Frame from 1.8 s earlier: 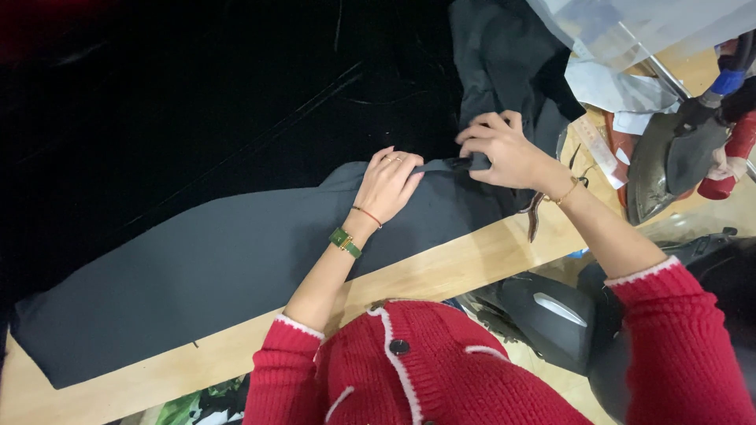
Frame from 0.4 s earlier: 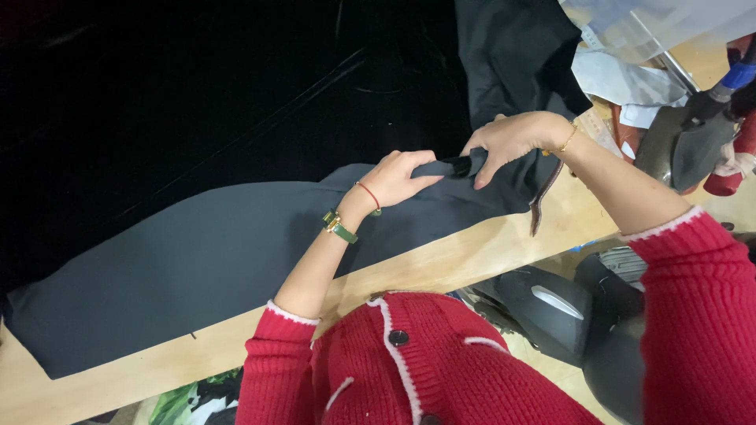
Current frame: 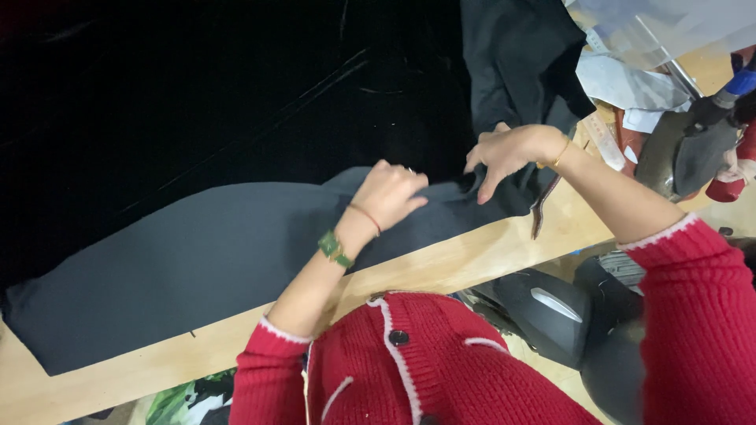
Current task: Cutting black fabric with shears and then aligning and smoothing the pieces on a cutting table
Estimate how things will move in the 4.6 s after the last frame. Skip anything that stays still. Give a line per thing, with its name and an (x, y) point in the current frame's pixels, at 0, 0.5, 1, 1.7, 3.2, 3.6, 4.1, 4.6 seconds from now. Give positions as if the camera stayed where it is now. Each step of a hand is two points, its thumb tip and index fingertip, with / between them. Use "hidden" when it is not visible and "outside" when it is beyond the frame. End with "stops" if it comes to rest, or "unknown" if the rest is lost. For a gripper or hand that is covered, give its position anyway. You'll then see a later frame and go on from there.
black velvet fabric: (254, 89) (256, 105) (251, 103) (253, 103) (244, 94) (242, 88) (229, 90) (229, 90)
dark grey lining fabric: (266, 242) (269, 251) (264, 251) (264, 251) (275, 234) (284, 229) (272, 238) (272, 238)
left hand: (424, 200)/(422, 187) (419, 215)/(418, 203) (419, 211)/(419, 201) (411, 191)/(410, 183) (354, 132)/(363, 117) (408, 178)/(404, 152) (456, 220)/(464, 181) (441, 208)/(423, 166)
right hand: (479, 202)/(470, 177) (489, 208)/(493, 173) (437, 129)/(429, 125) (473, 214)/(452, 173) (455, 99)/(459, 80) (446, 92)/(453, 83) (440, 97)/(437, 48) (430, 195)/(428, 156)

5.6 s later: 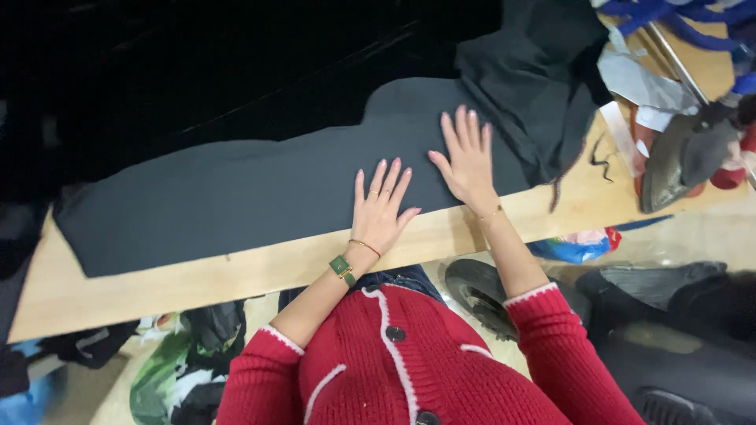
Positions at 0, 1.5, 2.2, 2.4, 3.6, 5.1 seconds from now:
black velvet fabric: (260, 65) (311, 7) (264, 27) (257, 29) (225, 38) (260, 34)
left hand: (419, 210)/(410, 171) (233, 232)/(201, 200) (153, 218)/(92, 203) (151, 217)/(90, 199) (188, 199)/(146, 175) (306, 124)/(300, 125)
right hand: (431, 153)/(445, 115) (198, 81)/(186, 68) (60, 166)/(68, 149) (39, 153)/(32, 153) (405, 170)/(421, 136) (649, 143)/(643, 138)

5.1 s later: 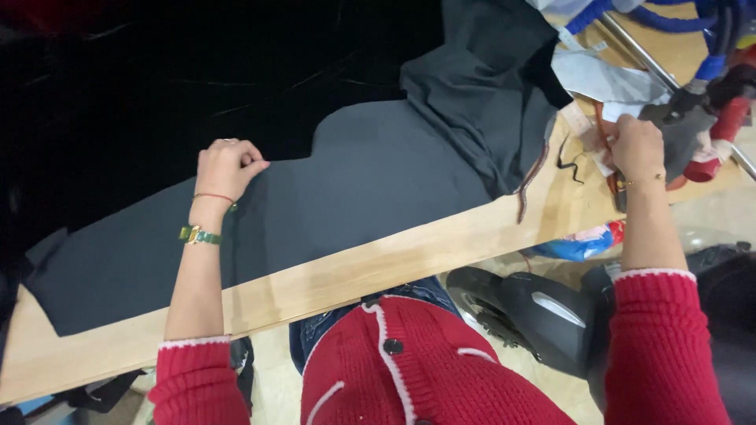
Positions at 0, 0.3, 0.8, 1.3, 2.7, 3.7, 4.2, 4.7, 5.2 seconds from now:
long clear ruler: (584, 130) (582, 127) (579, 105) (583, 128) hidden (246, 63) (565, 125) (559, 113) (559, 113)
white tailor's chalk: hidden hidden hidden (575, 171) hidden (392, 185) (554, 170) hidden hidden
left hand: (265, 164)/(259, 166) (264, 175)/(244, 150) (271, 191)/(246, 161) (239, 200)/(206, 174) (124, 292)/(79, 281) (205, 300)/(172, 276) (227, 283)/(200, 255) (215, 294)/(186, 278) (227, 299)/(200, 286)
right hand: (624, 141)/(618, 136) (607, 139)/(611, 135) (566, 122)/(567, 118) (582, 158)/(577, 167) unknown

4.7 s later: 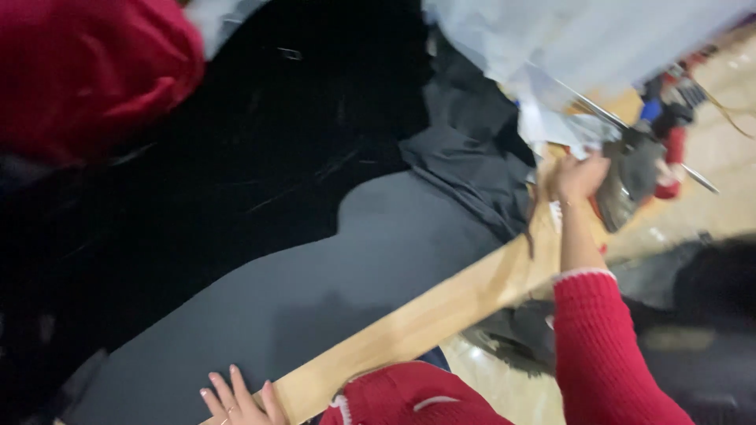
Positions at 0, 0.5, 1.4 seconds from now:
black velvet fabric: (236, 165) (227, 174) (188, 221)
left hand: (264, 382)/(231, 371) (269, 384)/(239, 377) (274, 380)/(246, 376)
right hand: (567, 151)/(575, 148) (288, 68)/(262, 47) (308, 206)/(310, 192)

